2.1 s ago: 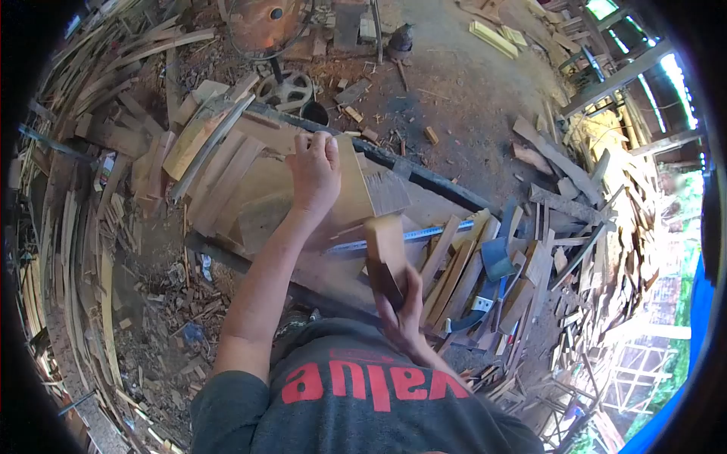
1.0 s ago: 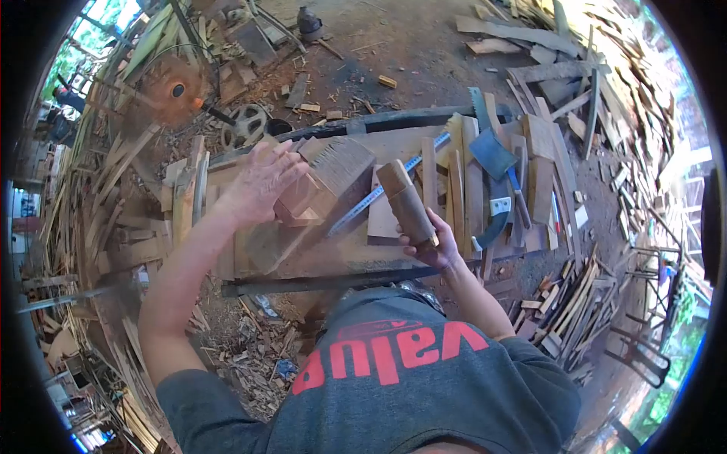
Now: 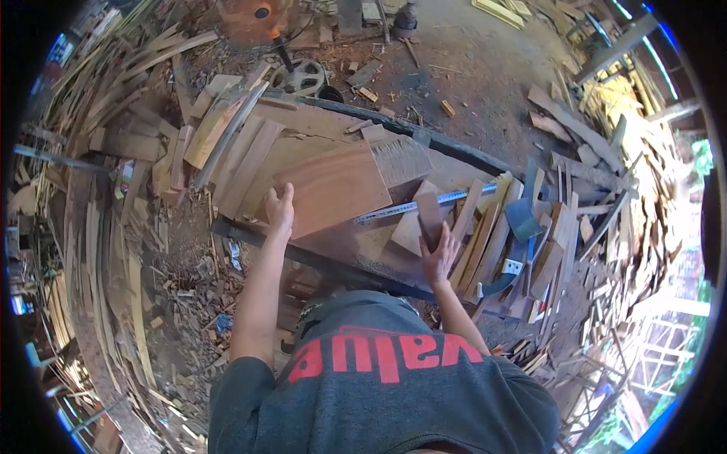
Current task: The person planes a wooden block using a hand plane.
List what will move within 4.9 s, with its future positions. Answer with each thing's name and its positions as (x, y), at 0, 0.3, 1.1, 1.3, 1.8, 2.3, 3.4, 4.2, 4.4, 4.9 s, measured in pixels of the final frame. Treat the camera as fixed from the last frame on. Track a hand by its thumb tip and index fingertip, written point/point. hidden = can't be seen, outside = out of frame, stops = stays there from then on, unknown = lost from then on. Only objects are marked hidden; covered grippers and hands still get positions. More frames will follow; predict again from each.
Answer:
reddish-brown wooden box workpiece: (333, 187) (330, 189) (334, 180) (336, 180) (331, 177) (333, 178) (335, 178) (336, 174) stops
wooden sanding block with dark sandpaper: (429, 219) (425, 225) (408, 192) (424, 206) (411, 198) (405, 179) (414, 195) (406, 190) (402, 171) (406, 187)
left hand: (284, 183)/(280, 185) (293, 207)/(288, 206) (293, 207)/(287, 203) (296, 232)/(293, 226) (374, 154)/(361, 130) stops
right hand: (422, 239)/(446, 221) (421, 244)/(444, 226) (404, 198)/(418, 186) (432, 210)/(426, 209) (418, 199)/(411, 199) (406, 181)/(406, 181) (418, 202)/(415, 203) (404, 188)/(408, 187) (403, 177)/(403, 178) (404, 195)/(408, 195)

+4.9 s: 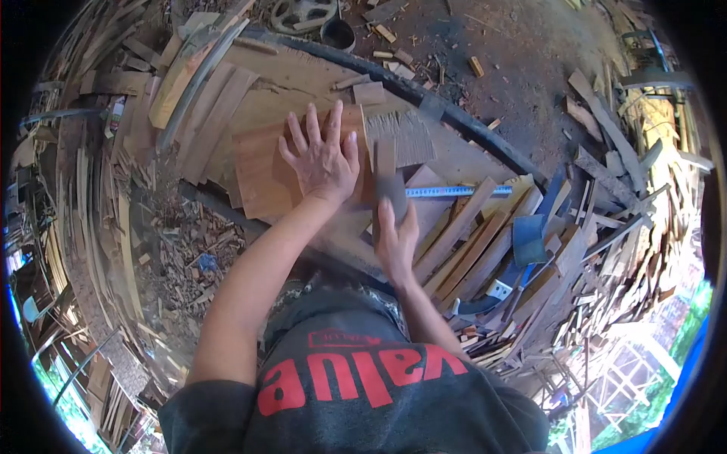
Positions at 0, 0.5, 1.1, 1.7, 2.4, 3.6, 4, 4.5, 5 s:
reddish-brown wooden box workpiece: (300, 163) (301, 162) (298, 164) (299, 166) (310, 178) hidden (297, 165) stops
wooden sanding block with dark sandpaper: (390, 188) (380, 129) (388, 180) (385, 142) (425, 229) (383, 159) (390, 159) (393, 196) (385, 146)
right hand: (384, 202)/(392, 197) (377, 142)/(389, 135) (381, 191)/(389, 182) (383, 155)/(389, 155) (408, 249)/(436, 234) (385, 181)/(398, 171) (385, 174)/(398, 162) (387, 201)/(401, 183) (382, 163)/(394, 152)

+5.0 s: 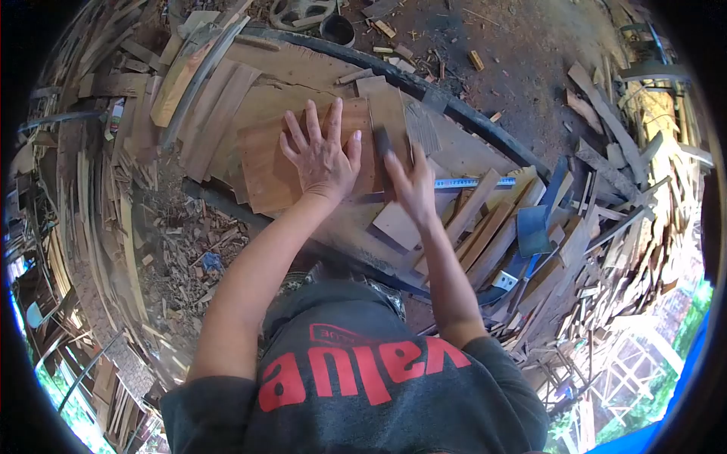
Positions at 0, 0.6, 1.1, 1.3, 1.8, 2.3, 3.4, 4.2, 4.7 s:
wooden sanding block with dark sandpaper: (391, 138) (400, 189) (395, 163) (392, 149) (400, 191) (391, 139) (399, 178) (396, 163) (398, 176)
right hand: (388, 155)/(399, 144) (397, 198)/(407, 179) (393, 180)/(402, 167) (391, 168)/(400, 151) (396, 201)/(408, 176) (389, 158)/(402, 139) (392, 197)/(407, 171) (391, 184)/(406, 156) (393, 197)/(406, 168)

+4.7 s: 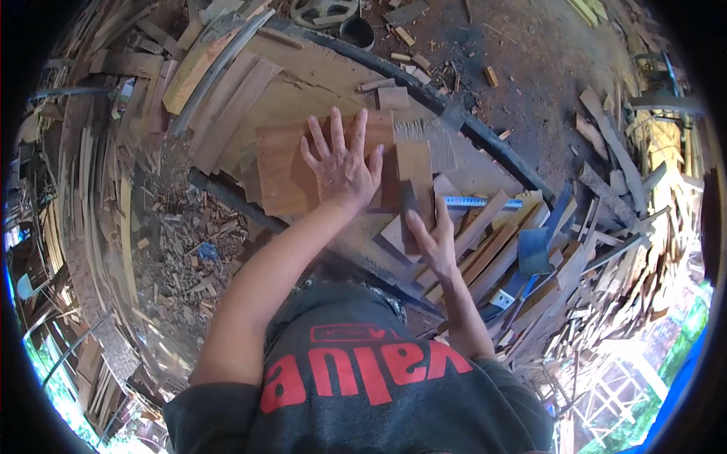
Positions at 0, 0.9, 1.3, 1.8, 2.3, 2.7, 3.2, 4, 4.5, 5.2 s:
wooden sanding block with dark sandpaper: (416, 193) (415, 193) (416, 190) (413, 158) (414, 203) (415, 211) (412, 169) (410, 153) (411, 153) (410, 144)
right hand: (409, 213)/(423, 186) (407, 213)/(422, 188) (407, 208)/(423, 189) (406, 184)/(422, 168) (407, 214)/(422, 197) (409, 217)/(425, 200) (406, 189)/(421, 174) (403, 171)/(419, 157) (406, 171)/(422, 155) (404, 161)/(421, 144)

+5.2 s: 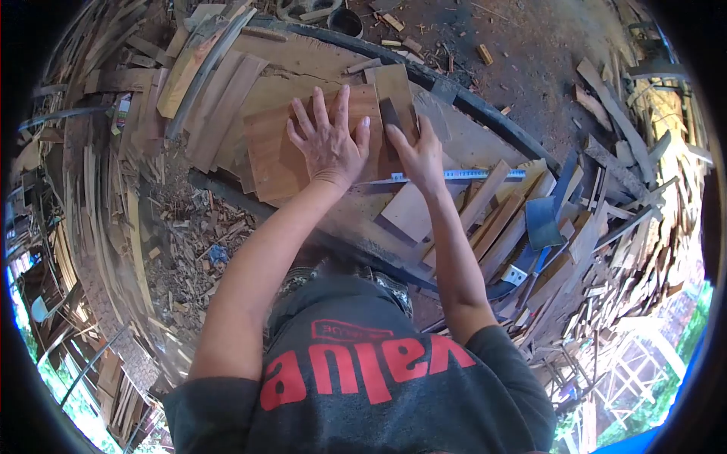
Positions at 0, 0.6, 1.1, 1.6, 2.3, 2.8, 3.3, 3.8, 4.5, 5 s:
wooden sanding block with dark sandpaper: (396, 116) (406, 163) (398, 131) (398, 116) (396, 117) (399, 131) (407, 167) (400, 129) (407, 164) (399, 119)
right hand: (391, 133)/(408, 115) (396, 175)/(413, 159) (394, 145)/(409, 132) (392, 139)/(408, 131) (391, 131)/(410, 118) (393, 148)/(413, 138) (395, 178)/(412, 158) (392, 146)/(410, 135) (396, 183)/(415, 160) (389, 141)/(409, 121)

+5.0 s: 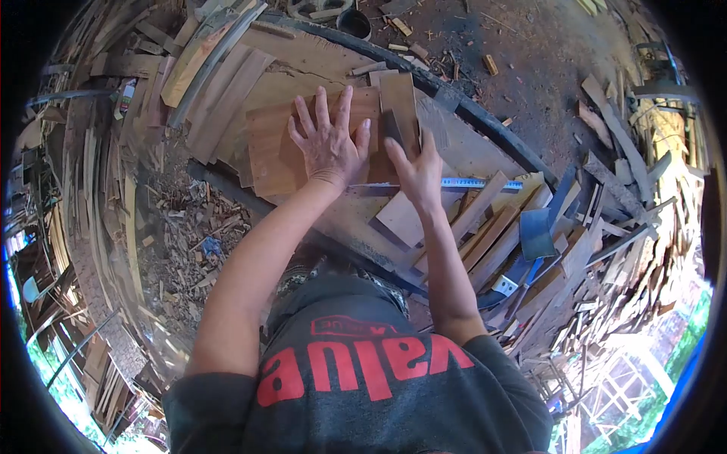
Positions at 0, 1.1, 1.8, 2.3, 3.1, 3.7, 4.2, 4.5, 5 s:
wooden sanding block with dark sandpaper: (400, 124) (400, 131) (403, 159) (398, 111) (443, 240) (437, 244) (424, 240) stops
left hand: (365, 123)/(346, 87) (365, 123)/(346, 88) (366, 124)/(348, 88) (365, 123)/(347, 88) (393, 184)/(389, 162) (394, 170)/(390, 152) (390, 167)/(390, 162) (395, 177)/(400, 161) (384, 188)/(386, 146)
right hand: (389, 145)/(410, 127) (391, 151)/(410, 135) (392, 184)/(409, 171) (390, 127)/(407, 118) (429, 260)/(447, 242) (421, 263)/(436, 251) (410, 260)/(427, 247) (413, 259)/(427, 248) (412, 253)/(425, 245)

